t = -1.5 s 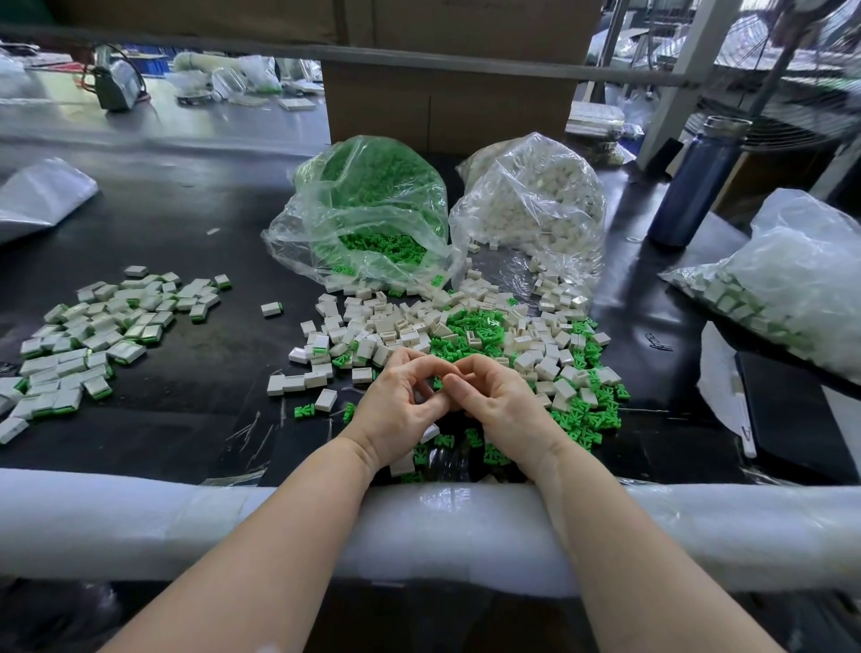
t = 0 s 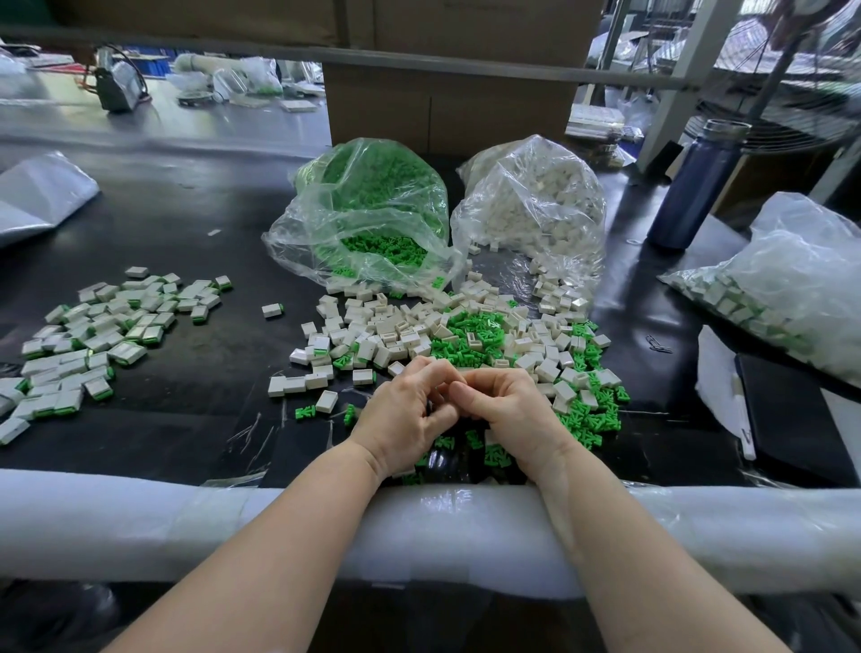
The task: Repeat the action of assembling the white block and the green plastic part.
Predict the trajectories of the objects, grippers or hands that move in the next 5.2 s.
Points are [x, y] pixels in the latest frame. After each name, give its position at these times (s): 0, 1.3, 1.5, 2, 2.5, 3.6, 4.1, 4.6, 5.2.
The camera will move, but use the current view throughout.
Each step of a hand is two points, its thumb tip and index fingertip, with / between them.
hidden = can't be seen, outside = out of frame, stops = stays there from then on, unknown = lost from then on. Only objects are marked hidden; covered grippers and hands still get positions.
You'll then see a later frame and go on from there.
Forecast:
left hand: [454, 404]/[464, 393] [453, 406]/[463, 391] [454, 406]/[464, 391] [455, 407]/[464, 392] [453, 405]/[462, 393] [456, 406]/[465, 392] [458, 405]/[463, 393] [451, 379]/[460, 371] [441, 374]/[445, 376]
right hand: [442, 388]/[432, 389] [444, 389]/[433, 391] [443, 390]/[433, 392] [445, 388]/[435, 390] [446, 386]/[433, 388] [445, 389]/[437, 395] [445, 390]/[439, 397] [456, 370]/[441, 373] [452, 386]/[447, 381]

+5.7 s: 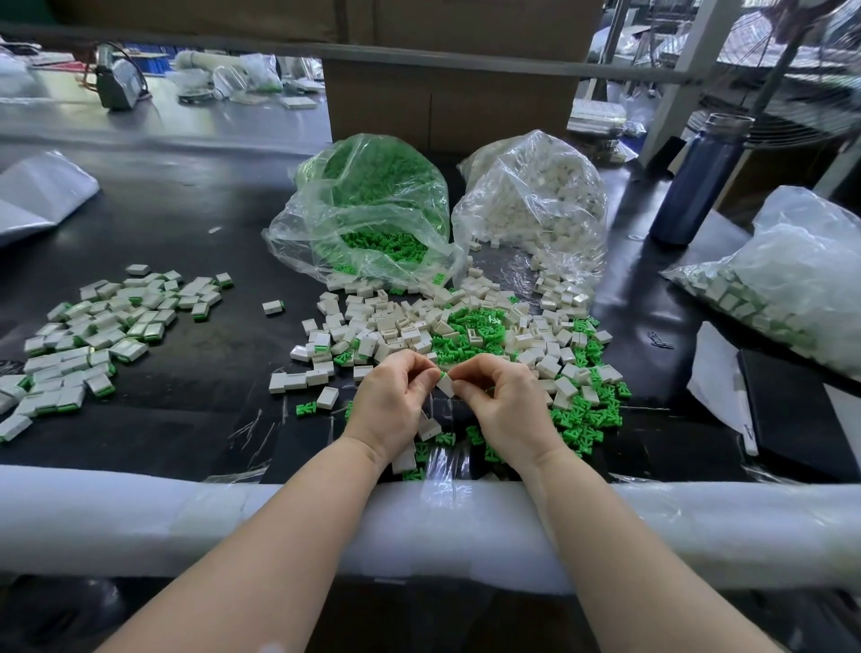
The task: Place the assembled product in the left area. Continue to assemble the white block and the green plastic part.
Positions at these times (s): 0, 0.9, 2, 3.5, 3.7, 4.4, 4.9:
white plastic block: [445, 385] [465, 383] [465, 383] [451, 384] [450, 385] [457, 382] [459, 383]
left hand: [437, 366]/[438, 374] [375, 340]/[372, 338] [427, 369]/[434, 354] [450, 387]/[441, 374] [455, 394]/[447, 376] [445, 381]/[453, 371] [382, 350]/[410, 335]
right hand: [453, 380]/[447, 375] [472, 360]/[468, 367] [473, 373]/[479, 376] [460, 383]/[462, 381] [458, 384]/[460, 384] [458, 372]/[458, 365] [469, 368]/[471, 366]

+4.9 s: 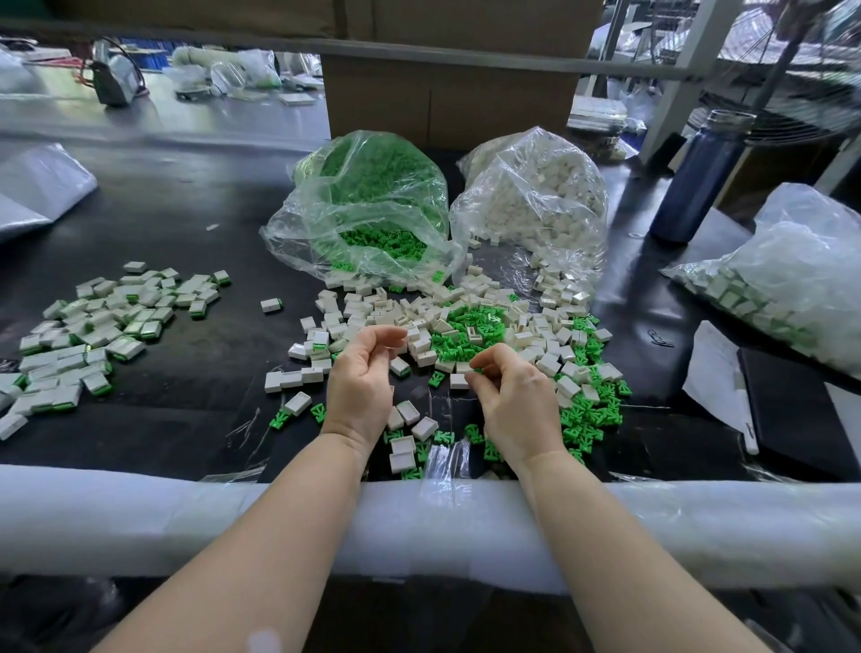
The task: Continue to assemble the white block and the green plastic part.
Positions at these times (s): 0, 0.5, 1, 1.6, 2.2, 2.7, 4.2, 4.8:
left hand: [381, 348]/[409, 333] [424, 376]/[433, 366] [437, 372]/[434, 368] [438, 371]/[443, 367] [438, 375]/[440, 368] [438, 370]/[449, 363] [447, 386]/[458, 381] [449, 382]/[457, 379]
right hand: [468, 367]/[470, 364] [475, 372]/[458, 372] [469, 367]/[465, 356] [459, 372]/[453, 366] [461, 372]/[458, 367] [460, 370]/[455, 368] [455, 382]/[454, 374] [456, 378]/[457, 373]

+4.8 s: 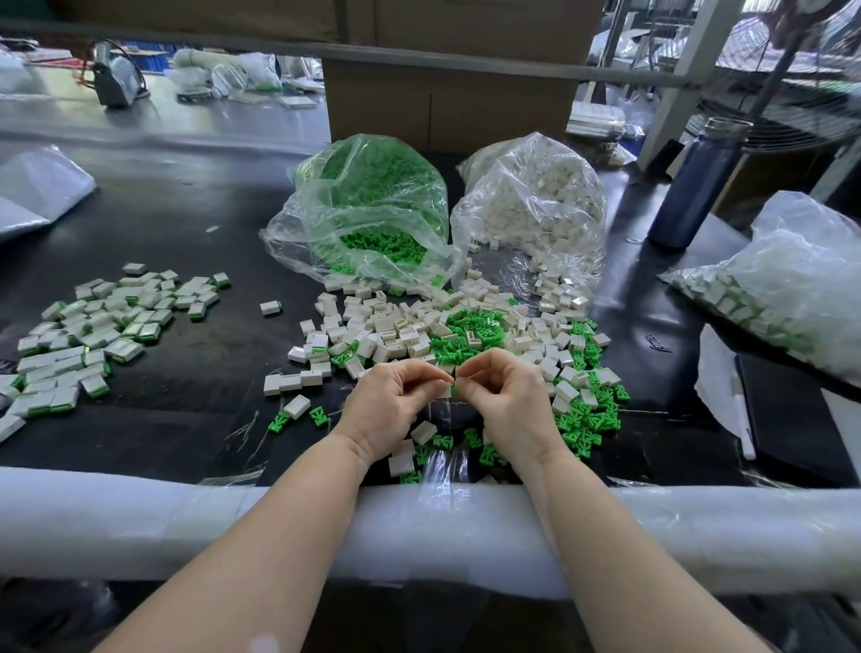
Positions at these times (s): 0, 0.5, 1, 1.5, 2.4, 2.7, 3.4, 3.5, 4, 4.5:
left hand: [449, 386]/[457, 383] [451, 385]/[455, 377] [442, 371]/[450, 383] [444, 381]/[444, 396] [454, 389]/[450, 382] [446, 378]/[453, 381] [447, 392]/[449, 395] [447, 392]/[449, 395] [450, 395]/[451, 397] [450, 386]/[455, 379]
right hand: [455, 382]/[456, 377] [456, 380]/[456, 377] [454, 379]/[450, 378] [451, 383]/[451, 396] [454, 380]/[452, 377] [453, 374]/[452, 383] [452, 386]/[453, 399] [454, 387]/[452, 400] [451, 393]/[451, 404] [447, 384]/[450, 384]

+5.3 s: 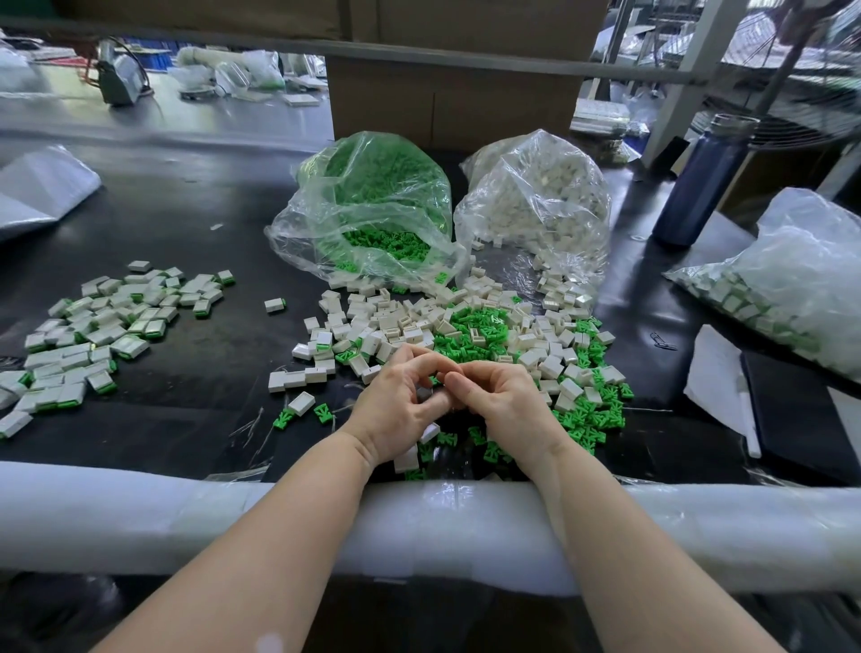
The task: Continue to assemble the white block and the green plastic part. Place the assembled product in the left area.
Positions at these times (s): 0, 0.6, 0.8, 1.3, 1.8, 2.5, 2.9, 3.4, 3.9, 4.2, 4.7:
right hand: [443, 377]/[430, 375] [445, 382]/[433, 384] [446, 382]/[435, 387] [445, 383]/[433, 390] [445, 382]/[433, 389] [447, 381]/[437, 393] [446, 383]/[436, 391] [442, 370]/[432, 383] [453, 378]/[452, 377] stops

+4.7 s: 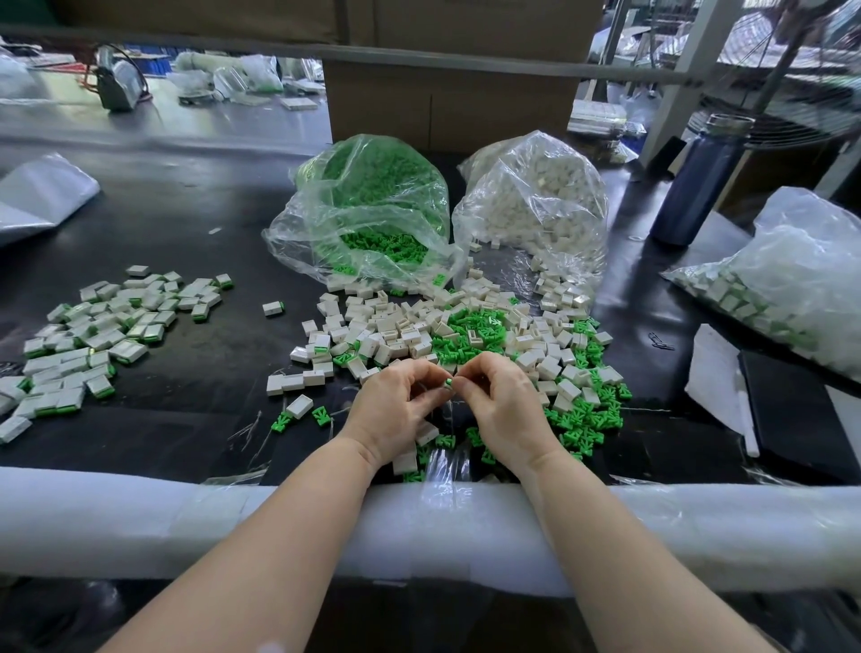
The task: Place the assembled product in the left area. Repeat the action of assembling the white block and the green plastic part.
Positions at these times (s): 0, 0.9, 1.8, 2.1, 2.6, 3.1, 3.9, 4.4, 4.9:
bunch of white blocks: [410, 451] [410, 451] [410, 451] [411, 444] [413, 405] [409, 400] hidden hidden hidden
left hand: [453, 389]/[455, 382] [393, 357]/[374, 328] [388, 345]/[409, 335] [384, 342]/[402, 338] [381, 341]/[399, 338] [387, 377]/[408, 356] [374, 333]/[403, 338] [381, 341]/[404, 340] [401, 372]/[411, 366]
right hand: [451, 377]/[453, 379] [479, 367]/[470, 367] [419, 408]/[420, 403] [382, 471]/[393, 416] [430, 398]/[431, 387] [435, 419]/[413, 406] [381, 442]/[360, 424] [406, 402]/[395, 372] [465, 369]/[475, 400]

